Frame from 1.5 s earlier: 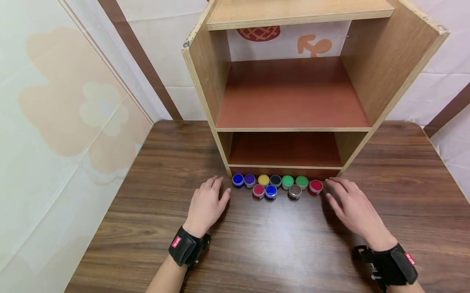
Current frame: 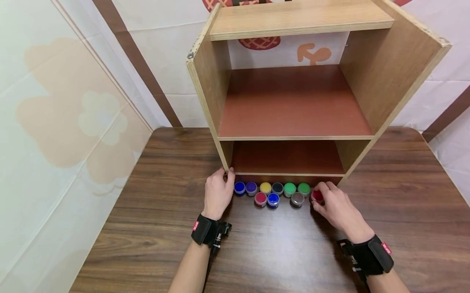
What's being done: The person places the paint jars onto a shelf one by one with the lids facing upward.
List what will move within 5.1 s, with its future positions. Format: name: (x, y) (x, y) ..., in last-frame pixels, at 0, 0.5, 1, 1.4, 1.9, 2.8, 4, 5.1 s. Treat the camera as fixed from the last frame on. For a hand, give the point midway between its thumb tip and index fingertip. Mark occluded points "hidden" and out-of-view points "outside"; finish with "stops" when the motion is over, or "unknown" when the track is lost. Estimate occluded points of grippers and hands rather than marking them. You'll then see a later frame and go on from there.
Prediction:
red-lidded paint jar: (316, 196) (317, 196) (318, 195) (314, 191) (283, 177) (230, 138) (228, 123) (229, 124)
right hand: (305, 197) (306, 197) (306, 197) (301, 194) (270, 180) (214, 142) (207, 129) (262, 157)

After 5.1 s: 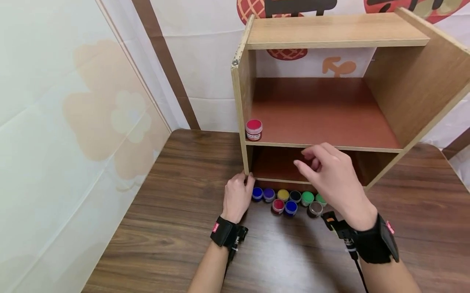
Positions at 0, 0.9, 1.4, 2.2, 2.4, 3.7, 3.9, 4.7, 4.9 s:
brown-lidded paint jar: (315, 209) (316, 209) (314, 214) (313, 214) (313, 214) (306, 193) (306, 185) (293, 151) (291, 144)
right hand: (289, 163) (305, 210) (301, 212) (299, 214) (299, 215) (291, 193) (292, 185) (277, 153) (276, 145)

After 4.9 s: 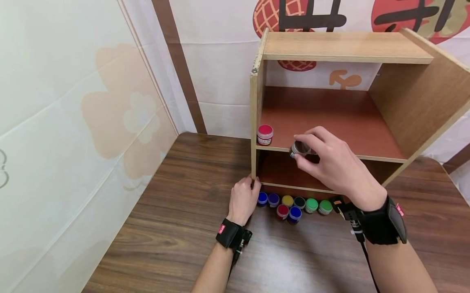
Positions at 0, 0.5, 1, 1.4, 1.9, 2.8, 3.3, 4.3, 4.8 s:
brown-lidded paint jar: (300, 149) (298, 143) (297, 139) stops
right hand: (287, 150) (283, 142) (284, 138) unknown

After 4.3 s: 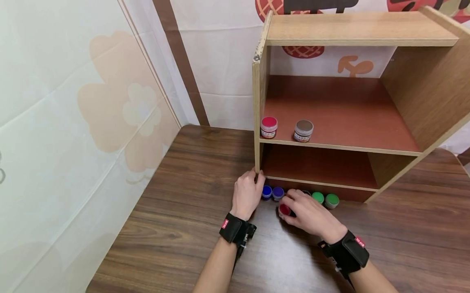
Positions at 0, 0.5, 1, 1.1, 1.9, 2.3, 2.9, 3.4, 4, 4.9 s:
red-lidded paint jar: (284, 211) (284, 210) (284, 211) (284, 211) (285, 209) (290, 199) (316, 174) (337, 152) (340, 142) (338, 135)
right hand: (272, 213) (271, 212) (271, 211) (271, 212) (272, 210) (276, 199) (302, 174) (322, 150) (325, 140) (325, 131)

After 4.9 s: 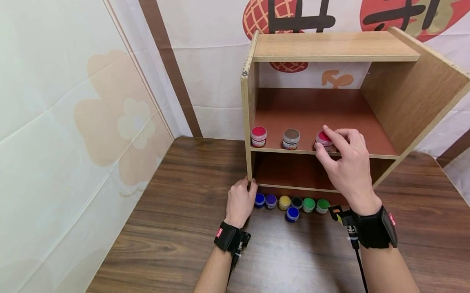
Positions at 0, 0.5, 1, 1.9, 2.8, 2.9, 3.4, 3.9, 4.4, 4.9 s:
purple-lidded paint jar: (271, 201) (271, 201) (271, 201) (271, 201) (270, 202) (270, 202) (270, 208) stops
right hand: (311, 137) (311, 137) (315, 138) (300, 178) (260, 202) (260, 203) (260, 209) stops

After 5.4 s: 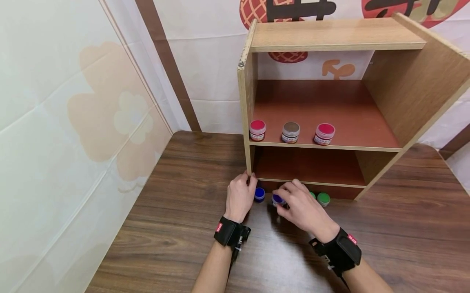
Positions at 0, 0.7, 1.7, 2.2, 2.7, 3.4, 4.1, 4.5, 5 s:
purple-lidded paint jar: (278, 199) (298, 179) (358, 143) (359, 139) (358, 135) stops
right hand: (266, 200) (286, 179) (345, 141) (346, 136) (345, 132) (344, 131) (291, 171) (261, 193) (247, 204)

